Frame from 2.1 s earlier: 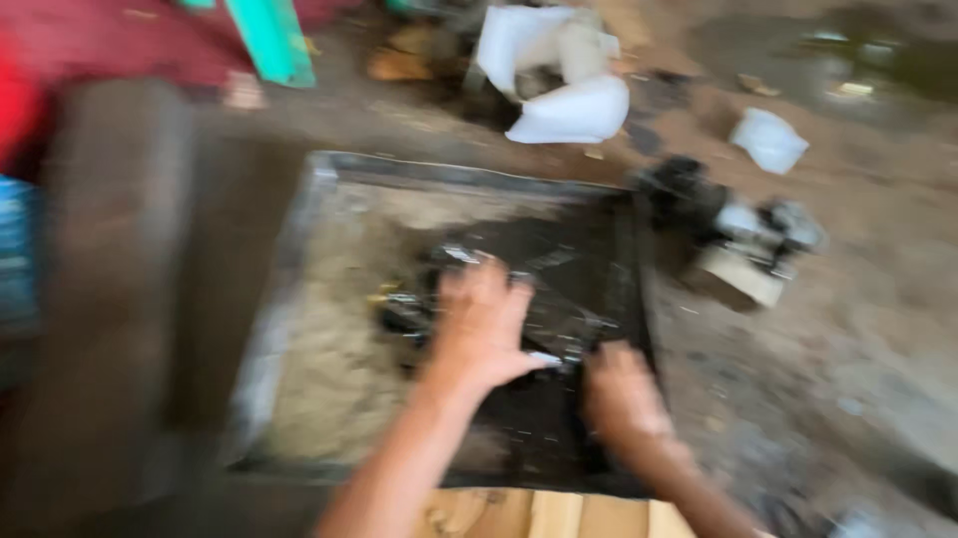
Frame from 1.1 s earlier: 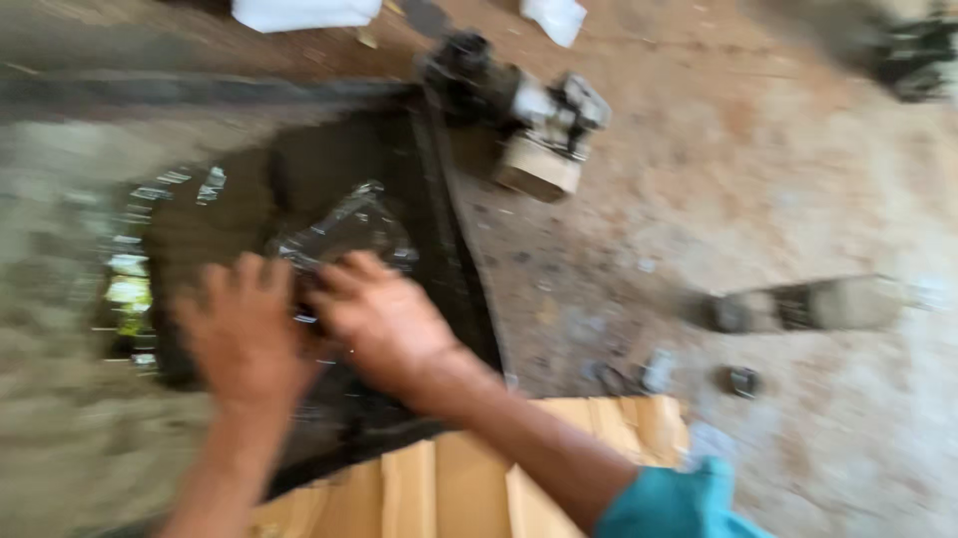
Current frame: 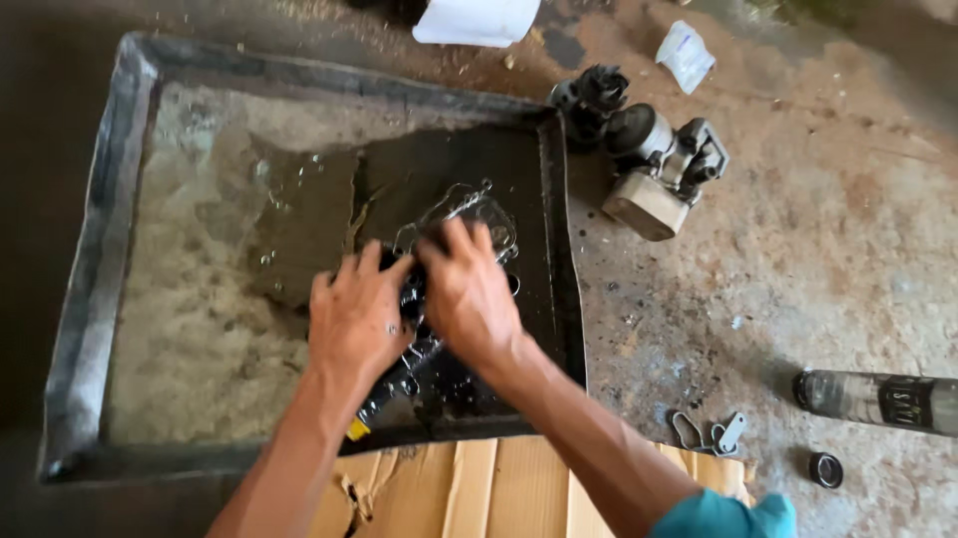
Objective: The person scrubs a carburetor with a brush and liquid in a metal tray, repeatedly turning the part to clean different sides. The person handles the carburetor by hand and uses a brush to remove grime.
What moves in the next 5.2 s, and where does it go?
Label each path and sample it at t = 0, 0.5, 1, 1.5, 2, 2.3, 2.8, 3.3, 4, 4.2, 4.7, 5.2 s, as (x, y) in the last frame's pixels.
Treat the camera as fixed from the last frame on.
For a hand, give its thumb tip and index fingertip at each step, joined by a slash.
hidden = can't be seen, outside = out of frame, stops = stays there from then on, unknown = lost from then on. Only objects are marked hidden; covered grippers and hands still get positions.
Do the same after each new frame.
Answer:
oily black and silver carburetor with yellow cap: (419, 291) (435, 292) (434, 296) (438, 272) (433, 273) (436, 268) (432, 267) (441, 276) (438, 277) (436, 279) (433, 270) (439, 291)
small dark scrubbing brush: (434, 236) (466, 270) (515, 241) (518, 304) (484, 264) (480, 271) (519, 280) (498, 265) (479, 310) (478, 316) (530, 320) (536, 298)
left hand: (405, 328)/(411, 258) (409, 325)/(414, 257) (406, 332)/(405, 254) (427, 326)/(386, 249) (425, 331)/(386, 261) (425, 323)/(386, 262) (430, 336)/(380, 265) (450, 315)/(379, 263) (446, 294)/(378, 253) (443, 299)/(374, 256) (414, 325)/(372, 312) (420, 341)/(408, 326)
right hand: (451, 274)/(433, 245) (488, 299)/(443, 270) (520, 262)/(515, 244) (517, 317)/(517, 295) (478, 252)/(485, 244) (468, 256)/(476, 234) (516, 292)/(511, 271) (504, 295)/(497, 263) (483, 340)/(464, 308) (493, 333)/(475, 296) (527, 344)/(522, 321) (524, 304)/(527, 282)

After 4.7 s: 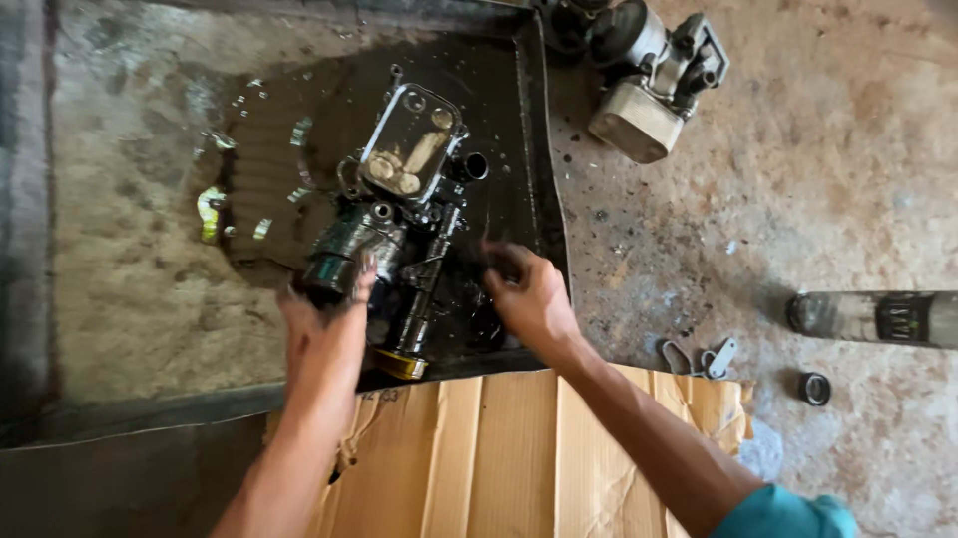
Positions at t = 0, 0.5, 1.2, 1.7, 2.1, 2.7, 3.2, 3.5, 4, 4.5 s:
oily black and silver carburetor with yellow cap: (392, 212) (398, 235) (409, 186) (401, 186) (405, 188) (412, 205) (393, 186) (407, 167) (405, 167) (434, 181)
small dark scrubbing brush: (501, 265) (507, 241) (437, 256) (413, 297) (491, 242) (482, 221) (469, 285) (403, 184) (329, 217) (451, 256)
left hand: (372, 272)/(328, 261) (378, 289)/(366, 274) (347, 270)/(382, 277) (343, 266)/(376, 270) (345, 255)/(370, 252) (382, 262)/(360, 249) (364, 236)/(346, 218) (392, 247)/(331, 185) (370, 260)/(302, 189) (409, 283)/(317, 204)
right hand: (498, 290)/(493, 266) (494, 248)/(498, 225) (456, 293)/(451, 259) (427, 319)/(399, 294) (490, 262)/(478, 234) (458, 230)/(463, 217) (473, 295)/(463, 274) (421, 221)/(398, 179) (364, 260)/(318, 221) (480, 282)/(462, 263)

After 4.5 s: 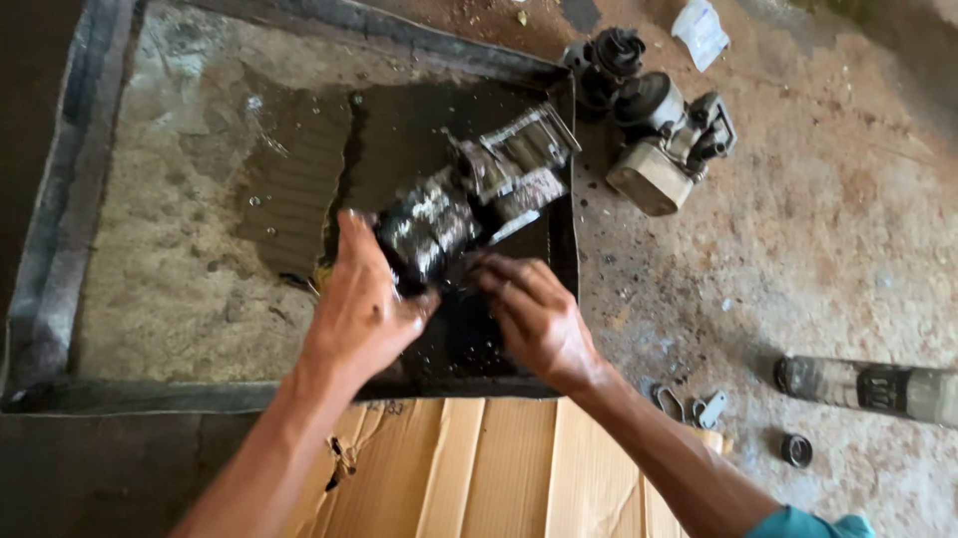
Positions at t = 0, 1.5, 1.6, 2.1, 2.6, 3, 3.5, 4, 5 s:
oily black and silver carburetor with yellow cap: (472, 202) (469, 175) (473, 167) (481, 189) (487, 191) (489, 199) (432, 219) (417, 231) (409, 231)
small dark scrubbing brush: (476, 273) (479, 197) (496, 241) (540, 252) (493, 141) (504, 168) (488, 294) (542, 244) (492, 185)
left hand: (434, 295)/(360, 210) (442, 270)/(387, 176) (447, 273)/(391, 171) (462, 282)/(395, 180) (461, 282)/(414, 195) (464, 297)/(420, 199) (365, 306)/(341, 186) (417, 300)/(380, 162) (448, 290)/(388, 160)
right hand: (500, 302)/(487, 281) (476, 220)/(475, 188) (490, 258)/(490, 237) (524, 259)/(519, 230) (477, 151)/(470, 127) (517, 189)/(495, 164) (503, 329)/(490, 291) (531, 262)/(525, 238) (521, 190)/(514, 180)

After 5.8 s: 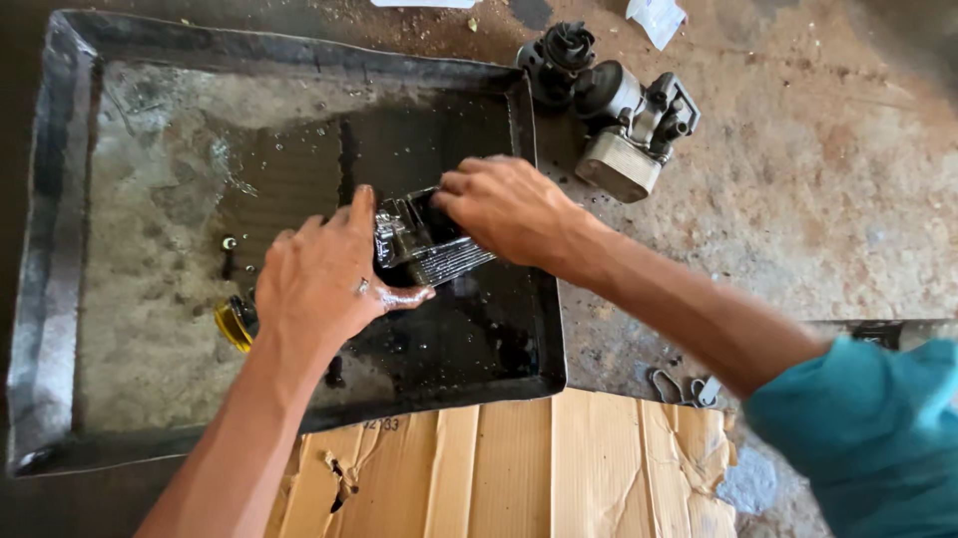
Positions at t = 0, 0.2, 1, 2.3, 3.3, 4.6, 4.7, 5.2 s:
oily black and silver carburetor with yellow cap: (386, 251) (383, 247) (384, 253) (352, 246) (330, 261) (331, 242) (323, 242) (328, 254)
small dark scrubbing brush: (442, 209) (427, 201) (436, 211) (471, 151) (411, 172) (377, 212) (312, 213) (360, 228)
left hand: (422, 297)/(356, 187) (421, 297)/(358, 191) (418, 303)/(360, 196) (373, 304)/(298, 223) (371, 320)/(279, 226) (368, 305)/(265, 194) (363, 307)/(263, 200) (366, 317)/(264, 216)
right hand: (466, 216)/(448, 200) (451, 208)/(453, 194) (477, 236)/(458, 223) (452, 143)/(455, 136) (415, 190)/(406, 163) (389, 238)/(376, 203) (338, 229)/(315, 189) (352, 252)/(332, 222)

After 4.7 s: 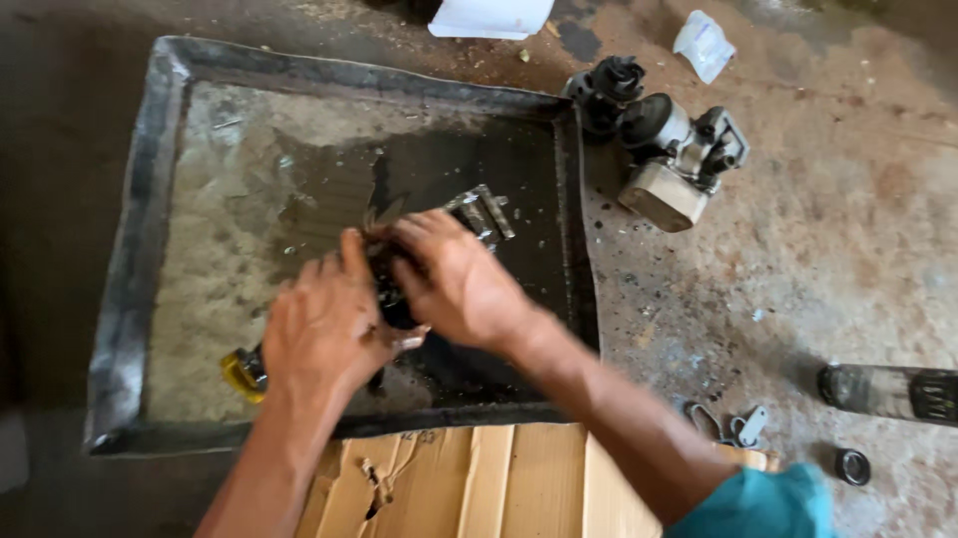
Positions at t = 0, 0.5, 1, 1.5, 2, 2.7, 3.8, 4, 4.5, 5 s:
oily black and silver carburetor with yellow cap: (392, 272) (395, 283) (395, 284) (400, 291) (399, 283) (401, 272) (404, 263) (407, 258) stops
small dark scrubbing brush: (389, 247) (429, 263) (392, 288) (401, 270) (459, 235) (561, 257) (462, 271) (469, 259) (479, 261) (447, 279)
left hand: (422, 334)/(344, 231) (424, 344)/(343, 245) (410, 326)/(350, 234) (426, 347)/(347, 242) (428, 342)/(359, 251) (428, 328)/(344, 215) (431, 310)/(341, 210) (432, 316)/(349, 226) (429, 314)/(354, 230) (435, 315)/(349, 219)
right hand: (410, 263)/(394, 225) (420, 284)/(406, 256) (418, 303)/(405, 276) (423, 277)/(406, 255) (466, 253)/(441, 231) (546, 257)/(543, 239) (477, 289)/(460, 266) stops

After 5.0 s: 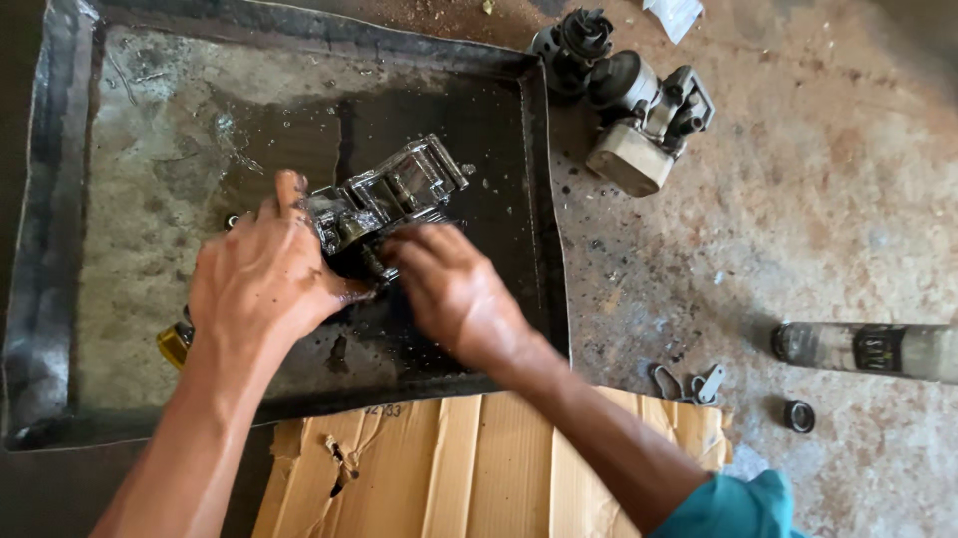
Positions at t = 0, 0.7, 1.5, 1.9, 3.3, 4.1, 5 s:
oily black and silver carburetor with yellow cap: (352, 227) (290, 234) (337, 154) (350, 174) (425, 161) (417, 124) (465, 126)
small dark scrubbing brush: (389, 247) (476, 258) (535, 173) (443, 188) (548, 99) (508, 70) (529, 87)
left hand: (379, 287)/(273, 181) (428, 251)/(385, 124) (434, 212)/outside (425, 217)/(299, 60) (363, 29)/(396, 15) outside/(396, 61) (467, 6)/(473, 25)
right hand: (423, 254)/(406, 234) (482, 286)/(476, 260) (527, 225)/(517, 186) (441, 209)/(410, 167) (518, 137)/(538, 66) (488, 86)/(519, 34) (504, 129)/(512, 74)

